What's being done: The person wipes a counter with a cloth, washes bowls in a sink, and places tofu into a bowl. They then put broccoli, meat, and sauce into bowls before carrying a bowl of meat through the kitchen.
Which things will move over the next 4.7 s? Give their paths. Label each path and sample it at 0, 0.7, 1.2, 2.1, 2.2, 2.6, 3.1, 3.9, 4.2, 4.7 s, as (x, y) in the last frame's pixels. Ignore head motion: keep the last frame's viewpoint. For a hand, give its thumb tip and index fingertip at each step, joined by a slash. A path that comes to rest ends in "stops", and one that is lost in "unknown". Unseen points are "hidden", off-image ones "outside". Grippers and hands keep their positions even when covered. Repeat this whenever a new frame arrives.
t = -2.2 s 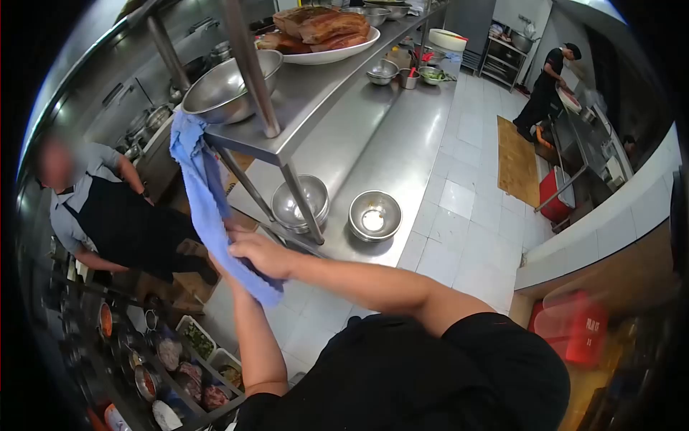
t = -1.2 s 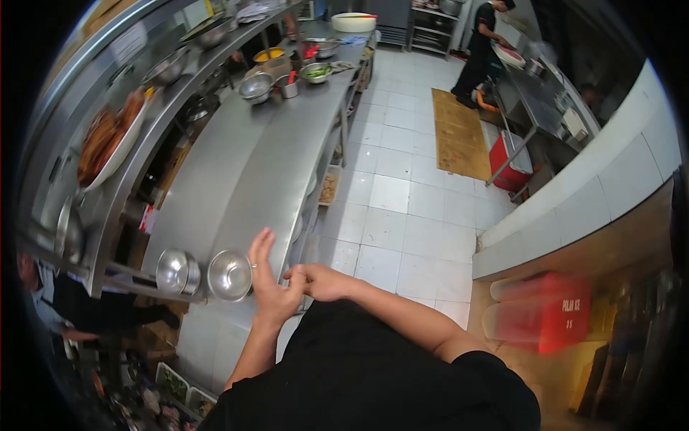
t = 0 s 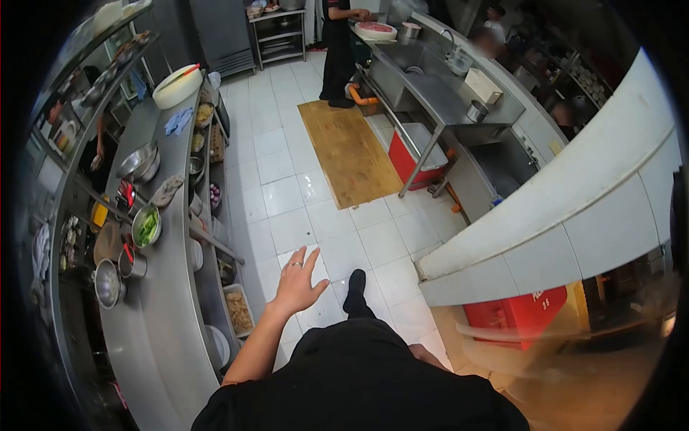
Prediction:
left hand: (324, 282)/(312, 251) (298, 299)/(289, 303) (286, 208)/(280, 216) (281, 179)/(278, 188) (286, 174)/(282, 184) (315, 130)/(304, 139) (392, 170)/(395, 180) (350, 176)/(352, 188) (324, 180)/(327, 193) (381, 169)/(386, 176)
right hand: (402, 355)/(401, 353) (394, 215)/(392, 218) (406, 201)/(408, 204) (362, 121)/(363, 125) (359, 115)/(361, 118) (329, 95)/(331, 96) (316, 111)/(314, 115) (312, 108)/(313, 109) (281, 97)/(288, 101) (279, 128)/(281, 135)

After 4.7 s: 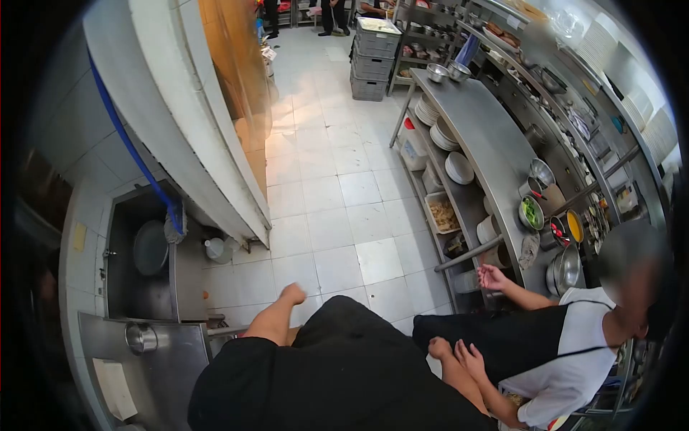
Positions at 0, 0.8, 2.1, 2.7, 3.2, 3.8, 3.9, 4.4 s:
crumpled blue wiping cloth: (547, 345) (547, 345) (547, 345) (547, 345) (566, 323) (572, 301) (565, 304) (540, 344)
left hand: (304, 295)/(298, 291) (329, 298)/(327, 290) (396, 340)/(390, 331) (472, 327)/(468, 319) (465, 328)/(456, 324) (465, 343)/(454, 341) (463, 346)/(453, 344) (487, 322)/(481, 315)
right hand: (437, 346)/(432, 341) (383, 415)/(383, 414) (439, 421)/(438, 419) (548, 354)/(562, 350) (568, 317)/(575, 321) (571, 300)/(578, 295) (564, 305)/(572, 296) (547, 345)/(548, 339)

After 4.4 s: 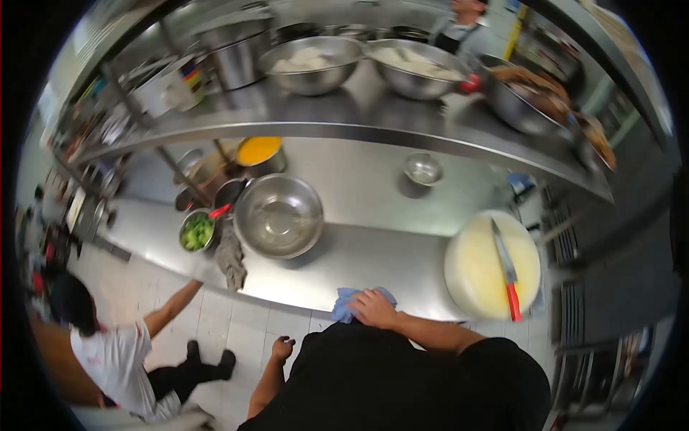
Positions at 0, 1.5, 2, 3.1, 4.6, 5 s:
crumpled blue wiping cloth: (358, 303) (402, 271) (313, 287) (400, 275) (401, 293) (351, 299)
left hand: (294, 342)/(289, 339) (283, 375)/(278, 373) (300, 354)/(293, 353) (308, 372)/(308, 373) (387, 358)/(379, 353) (361, 300)/(350, 289)
right hand: (353, 313)/(350, 299) (371, 284)/(382, 263) (321, 315)/(307, 304) (390, 300)/(384, 282) (404, 294)/(401, 285) (438, 317)/(434, 291)

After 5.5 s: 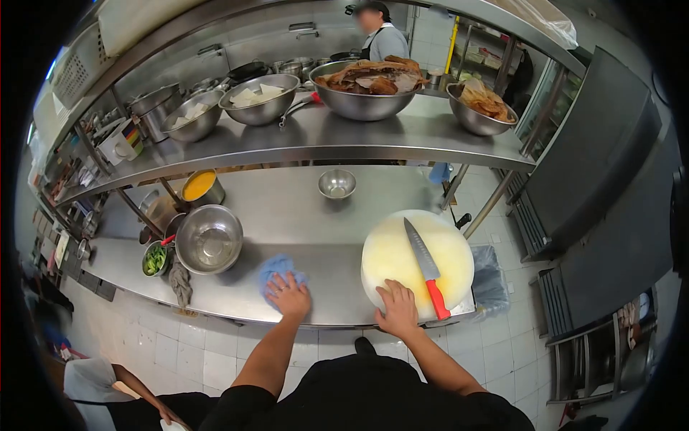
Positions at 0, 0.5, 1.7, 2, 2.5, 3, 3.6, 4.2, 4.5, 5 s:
crumpled blue wiping cloth: (280, 278) (230, 298) (274, 276) (338, 297) (234, 304) (199, 294) (207, 295) (324, 273) (328, 306) (226, 312)
left hand: (303, 286)/(288, 274) (250, 304)/(233, 296) (302, 279)/(283, 267) (361, 312)/(355, 294) (255, 310)/(239, 302) (217, 292)/(199, 289) (224, 286)/(209, 284) (343, 285)/(337, 270) (339, 325)/(339, 308) (249, 316)/(239, 306)
right hand: (381, 309)/(381, 289) (383, 310)/(379, 289) (374, 313)/(372, 289) (376, 314)/(373, 289) (376, 309)/(372, 285) (369, 307)/(364, 284) (367, 311)/(362, 283) (368, 310)/(365, 283) (373, 308)/(369, 283) (372, 311)/(367, 289)

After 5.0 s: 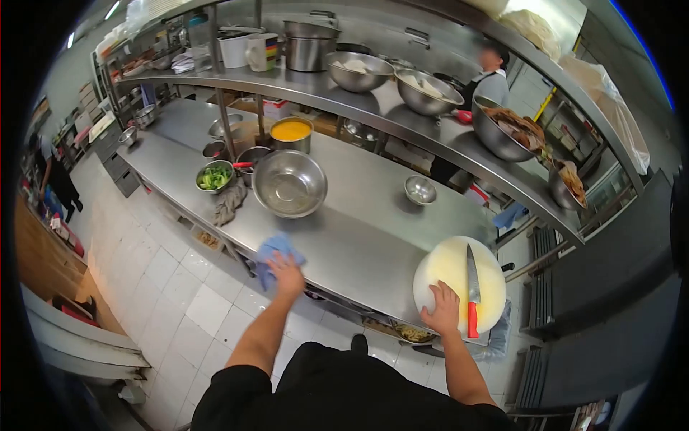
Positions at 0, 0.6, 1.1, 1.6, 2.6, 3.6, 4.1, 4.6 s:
crumpled blue wiping cloth: (277, 258) (361, 304) (328, 280) (302, 259) (158, 195) (148, 174) (133, 161) (125, 157)
left hand: (298, 271)/(292, 257) (354, 278)/(346, 271) (266, 332)/(266, 338) (238, 391)/(238, 396) (217, 368)/(223, 376) (151, 313)/(154, 323) (111, 253)/(113, 259) (121, 277)/(123, 286)
right hand: (426, 308)/(433, 288) (424, 310)/(432, 290) (339, 314)/(346, 287) (298, 282)/(294, 252) (159, 201)/(157, 188) (146, 189)/(143, 173) (134, 173)/(129, 165) (125, 165)/(121, 161)

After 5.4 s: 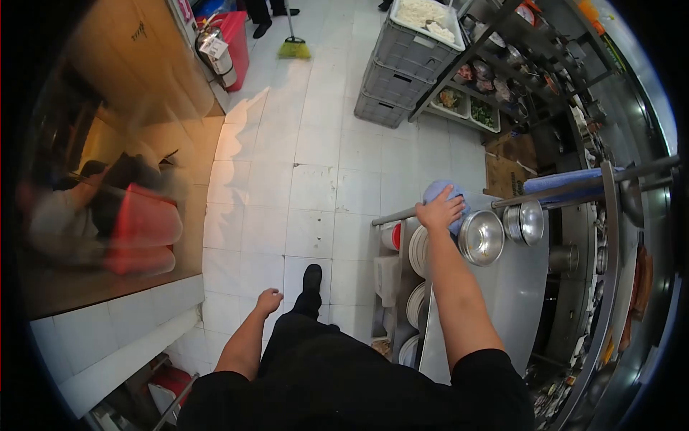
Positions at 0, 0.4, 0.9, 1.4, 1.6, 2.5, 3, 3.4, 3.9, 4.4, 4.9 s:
crumpled blue wiping cloth: (444, 203) (437, 194) (430, 295) (441, 395) (442, 399) (409, 422) outside outside outside outside outside
left hand: (282, 295)/(276, 291) (263, 306)/(258, 304) (303, 288)/(298, 281) (302, 314)/(299, 305) (303, 332)/(302, 323) (302, 350)/(300, 333) (300, 350)/(299, 340) (342, 415)/(341, 407) outside outside outside
right hand: (424, 205)/(453, 186) (429, 208)/(431, 183) (411, 311)/(431, 287) (423, 398)/(446, 393) (424, 401)/(447, 397) (387, 424)/(411, 421) outside outside outside outside outside

